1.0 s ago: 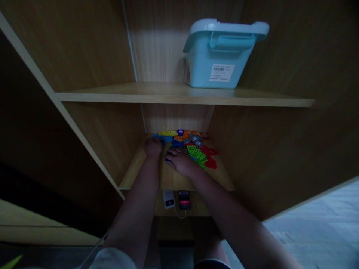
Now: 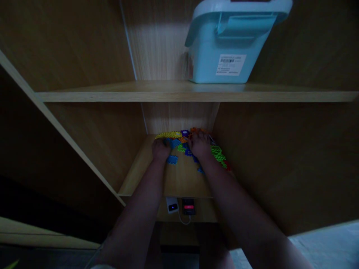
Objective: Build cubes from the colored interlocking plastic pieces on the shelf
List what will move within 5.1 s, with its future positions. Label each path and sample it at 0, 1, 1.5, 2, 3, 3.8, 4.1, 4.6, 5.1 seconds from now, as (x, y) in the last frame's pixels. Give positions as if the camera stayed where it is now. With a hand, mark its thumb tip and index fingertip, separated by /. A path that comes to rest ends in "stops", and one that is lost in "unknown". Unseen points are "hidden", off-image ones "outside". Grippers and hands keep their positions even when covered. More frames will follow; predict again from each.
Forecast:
pile of colorful interlocking pieces: (190, 146) (192, 148) (195, 148) (192, 149) (189, 150) (188, 151) stops
left hand: (167, 142)/(164, 141) (184, 134)/(184, 131) (178, 128)/(179, 132) (172, 134)/(173, 136) (177, 137)/(177, 136) (173, 128)/(176, 130) (172, 133)/(172, 135) (176, 135)/(177, 142) (175, 135)/(175, 139)
right hand: (189, 140)/(193, 132) (195, 140)/(198, 138) (197, 136)/(199, 133) (186, 146)/(189, 137) (196, 137)/(207, 136) (204, 129)/(199, 131) (188, 140)/(190, 138) (198, 137)/(198, 137) (200, 135)/(198, 135)

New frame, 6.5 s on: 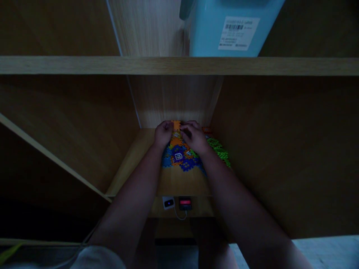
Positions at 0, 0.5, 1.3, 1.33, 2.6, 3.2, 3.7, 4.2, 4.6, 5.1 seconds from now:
plain orange interlocking piece: (176, 126) (149, 127) (143, 182) (166, 204) stops
pile of colorful interlocking pieces: (186, 150) (195, 147) (195, 147) (195, 148) (198, 149) stops
left hand: (173, 123)/(174, 126) (147, 127)/(151, 130) (155, 157)/(155, 160) (156, 158)/(155, 162) (160, 165)/(160, 166) (173, 167)/(171, 167) (169, 167)/(170, 166) stops
right hand: (182, 132)/(180, 129) (158, 162)/(157, 161) (176, 146)/(176, 145) (177, 144)/(177, 144) (192, 165)/(190, 160) (187, 161)/(186, 155) (192, 157)/(193, 154) (188, 161)/(187, 157) (188, 161)/(188, 160) (185, 164)/(188, 163)

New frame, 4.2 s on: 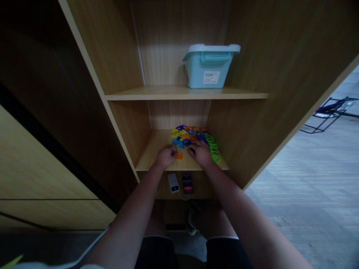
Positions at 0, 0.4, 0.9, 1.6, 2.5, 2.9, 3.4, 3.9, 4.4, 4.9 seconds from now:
left hand: (175, 153)/(176, 154) (175, 154)/(177, 153) (176, 154)/(177, 155) (177, 146)/(176, 148) (179, 149)/(176, 149) (179, 150)/(177, 149) (172, 150)/(174, 150) stops
right hand: (189, 150)/(188, 148) (189, 150)/(190, 150) (187, 152)/(189, 152) (185, 153)/(182, 153) (182, 157)/(181, 149) (182, 157)/(181, 154) stops

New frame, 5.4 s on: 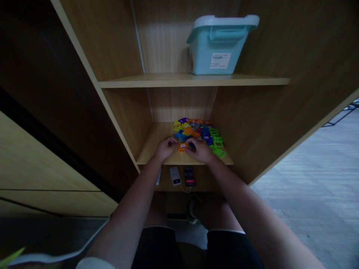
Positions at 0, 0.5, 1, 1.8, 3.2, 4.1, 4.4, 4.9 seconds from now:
plain orange interlocking piece: (182, 149) (184, 148) (183, 148) (178, 142) (176, 144) (179, 150) stops
orange interlocking piece with white label: (183, 146) (189, 139) (188, 140) (189, 139) (188, 140) (187, 141) (183, 145) (181, 148)
left hand: (174, 144)/(177, 143) (179, 150)/(183, 149) (177, 146)/(181, 146) (179, 145)/(177, 144) (176, 146)/(178, 144) (178, 145)/(179, 144) (170, 142)/(173, 145) (173, 144)/(176, 146)
right hand: (186, 149)/(186, 144) (190, 143)/(191, 138) (189, 143)/(191, 138) (190, 143)/(192, 138) (189, 143)/(192, 138) (189, 144)/(190, 139) (186, 149)/(186, 143) (184, 152)/(184, 147)

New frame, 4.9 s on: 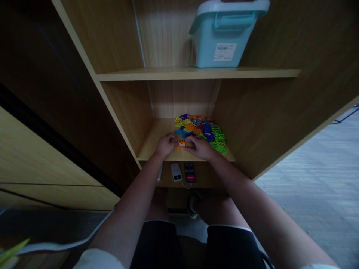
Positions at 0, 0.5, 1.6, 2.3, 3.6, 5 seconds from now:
left hand: (174, 140)/(176, 143) (173, 141)/(177, 142) (178, 147)/(181, 142) (175, 141)/(177, 140) (176, 142)/(178, 140) (181, 149)/(182, 140)
right hand: (185, 149)/(185, 143) (185, 147)/(184, 142) (186, 147)/(186, 142) (192, 138)/(190, 137) (190, 142)/(188, 138) (191, 145)/(187, 139)

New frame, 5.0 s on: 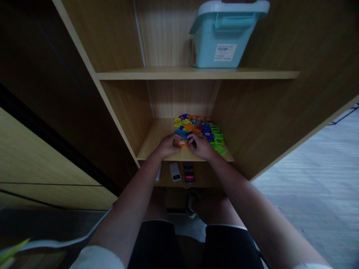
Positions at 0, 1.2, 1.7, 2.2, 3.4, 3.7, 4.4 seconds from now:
right hand: (190, 145)/(186, 139) (186, 147)/(185, 141) (187, 145)/(185, 143) (186, 147)/(184, 147) stops

